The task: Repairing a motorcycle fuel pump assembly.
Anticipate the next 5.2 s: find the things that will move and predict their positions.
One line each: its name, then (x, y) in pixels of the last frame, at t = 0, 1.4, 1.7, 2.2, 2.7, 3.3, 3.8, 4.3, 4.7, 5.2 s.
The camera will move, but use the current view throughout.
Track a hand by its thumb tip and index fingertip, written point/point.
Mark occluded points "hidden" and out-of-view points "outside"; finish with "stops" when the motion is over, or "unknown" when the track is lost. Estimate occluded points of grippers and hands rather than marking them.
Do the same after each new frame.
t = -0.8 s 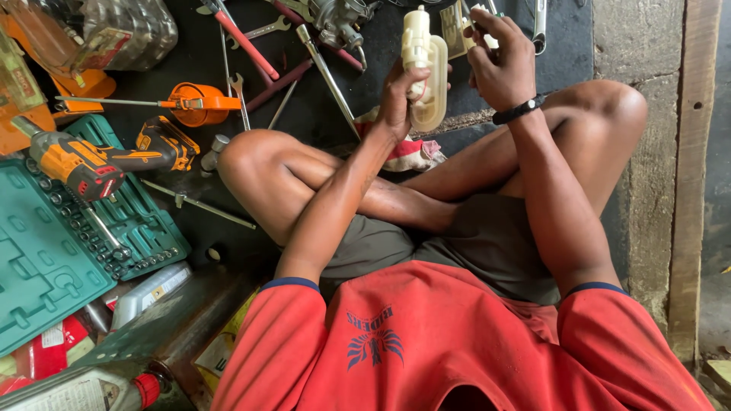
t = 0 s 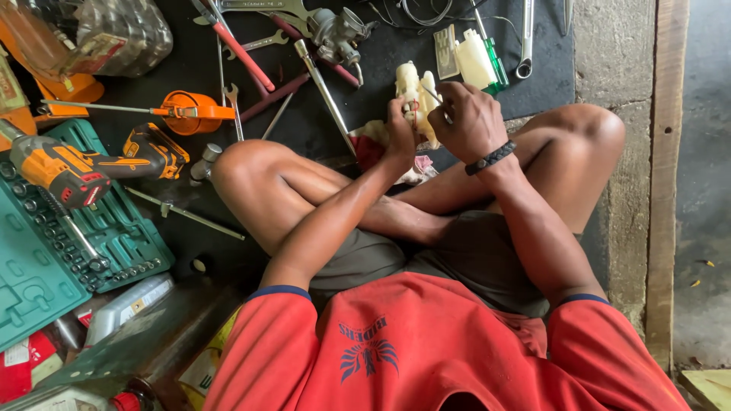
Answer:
white plastic pump end cap: (407, 76) (421, 86) (417, 86) (415, 84) (415, 83) (413, 82) stops
small screwdriver: (437, 99) (432, 111) (431, 111) hidden hidden (436, 120) (439, 103) stops
left hand: (401, 96)/(424, 95) (441, 116)/(427, 112) (438, 116)/(422, 109) (441, 121)/(423, 115) (439, 121)/(425, 112) (437, 116)/(423, 106) stops
right hand: (440, 106)/(439, 91) (438, 120)/(443, 115) (437, 117)/(440, 112) (429, 123)/(435, 118) (426, 126)/(436, 115) (434, 114)/(440, 106) (451, 104)/(445, 98) (453, 99)/(444, 92) (424, 124)/(429, 105) (440, 111)/(437, 98)

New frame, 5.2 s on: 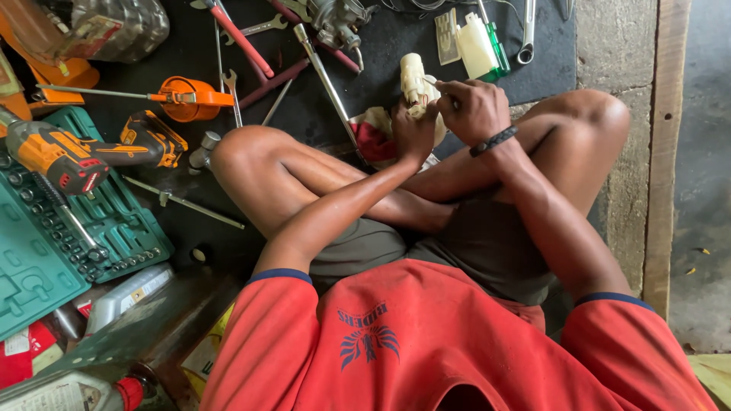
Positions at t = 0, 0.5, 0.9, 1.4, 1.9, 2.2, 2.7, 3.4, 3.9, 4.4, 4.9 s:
white plastic fuel pump assembly: (418, 94) (417, 93) (415, 72) (421, 95) (390, 71) (387, 51) (379, 61) (354, 47) (362, 51) (368, 58) (367, 56)
white plastic pump end cap: (411, 67) (409, 67) (409, 34) (453, 81) (434, 82) (421, 77) (407, 82) (403, 116) (427, 92) (434, 94) (451, 67)
small screwdriver: (443, 88) (443, 84) hidden hidden hidden hidden hidden (430, 102) stops
left hand: (437, 102)/(420, 95) (433, 99)/(421, 92) (436, 87)/(411, 66) (414, 118)/(415, 101) (312, 13)/(386, 37) (375, 37)/(396, 22) (373, 35)/(383, 38) (336, 20)/(345, 11) (344, 21)/(353, 22) (365, 29)/(356, 30) (353, 25)/(359, 26)
right hand: (443, 96)/(440, 83) (452, 86)/(442, 77) (450, 82)/(447, 72) (442, 140)/(433, 57) (420, 104)/(423, 79) (403, 88)/(418, 77) (395, 91)/(395, 93) (381, 126)/(386, 109) (399, 109)/(419, 70) (404, 115)/(443, 76) (473, 73)/(432, 51)

